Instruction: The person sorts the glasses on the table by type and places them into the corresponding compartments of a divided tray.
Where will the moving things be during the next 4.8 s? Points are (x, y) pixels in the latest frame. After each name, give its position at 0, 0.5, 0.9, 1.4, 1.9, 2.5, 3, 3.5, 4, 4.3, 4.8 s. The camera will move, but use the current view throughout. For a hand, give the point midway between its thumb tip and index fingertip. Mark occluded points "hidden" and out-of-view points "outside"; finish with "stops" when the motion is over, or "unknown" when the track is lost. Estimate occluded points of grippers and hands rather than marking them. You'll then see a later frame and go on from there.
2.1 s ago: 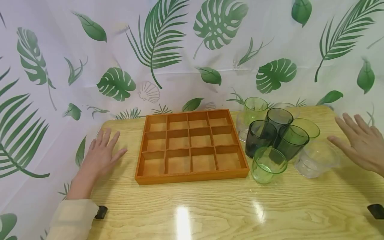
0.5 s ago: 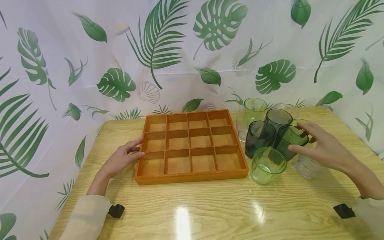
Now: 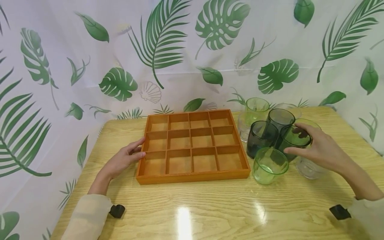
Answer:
dark gray glass: (293, 143) (295, 142) (301, 140) (310, 132) (311, 129) (293, 134) (265, 136) (233, 143) (204, 148) (191, 153) (178, 156)
right hand: (290, 135) (292, 134) (299, 129) (309, 121) (311, 116) (293, 121) (266, 124) (234, 130) (208, 137) (195, 141) (183, 144)

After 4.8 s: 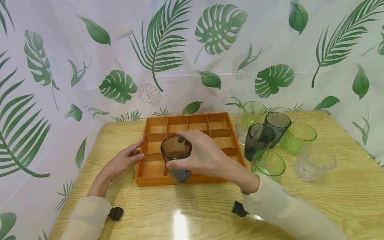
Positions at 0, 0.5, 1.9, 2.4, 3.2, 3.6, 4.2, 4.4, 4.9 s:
dark gray glass: (177, 157) (177, 144) (177, 112) (177, 114) (177, 117) stops
right hand: (182, 145) (183, 132) (185, 102) unknown

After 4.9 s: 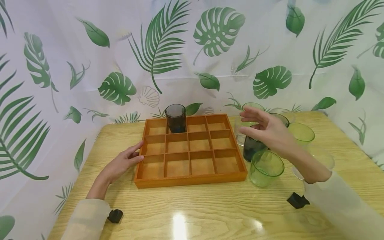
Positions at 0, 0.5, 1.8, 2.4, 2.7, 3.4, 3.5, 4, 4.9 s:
dark gray glass: (256, 143) (256, 143) (256, 143) (256, 142) (256, 142) (257, 140) (257, 139) (261, 131) (246, 131)
right hand: (246, 117) (275, 123) (270, 136) (265, 134) (264, 134) (264, 133) (265, 131) (268, 123) (253, 121)

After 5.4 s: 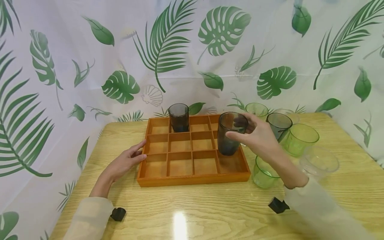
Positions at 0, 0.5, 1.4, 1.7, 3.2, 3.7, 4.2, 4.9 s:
dark gray glass: (231, 133) (210, 139) (202, 132) (202, 125) (200, 116) stops
right hand: (236, 123) (218, 130) (210, 120) (208, 117) (211, 108) (215, 107) (225, 111) (262, 112)

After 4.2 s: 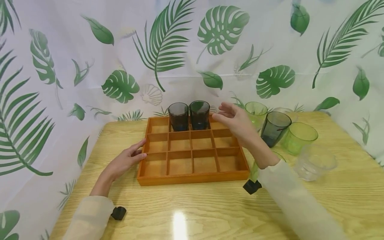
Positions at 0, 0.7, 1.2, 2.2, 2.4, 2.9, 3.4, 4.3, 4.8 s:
dark gray glass: (274, 129) (274, 129) (274, 129) (274, 129) (274, 129) (274, 129) (275, 129) (273, 126) (259, 127)
right hand: (225, 110) (261, 110) (286, 112) (282, 119) (281, 120) (274, 122) (277, 120) (277, 116) (265, 116)

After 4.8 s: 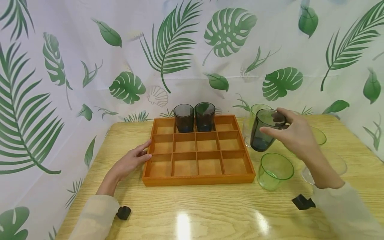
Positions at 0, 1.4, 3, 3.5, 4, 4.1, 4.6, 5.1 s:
dark gray glass: (266, 130) (236, 134) hidden hidden (228, 117) stops
right hand: (271, 119) (241, 121) unknown

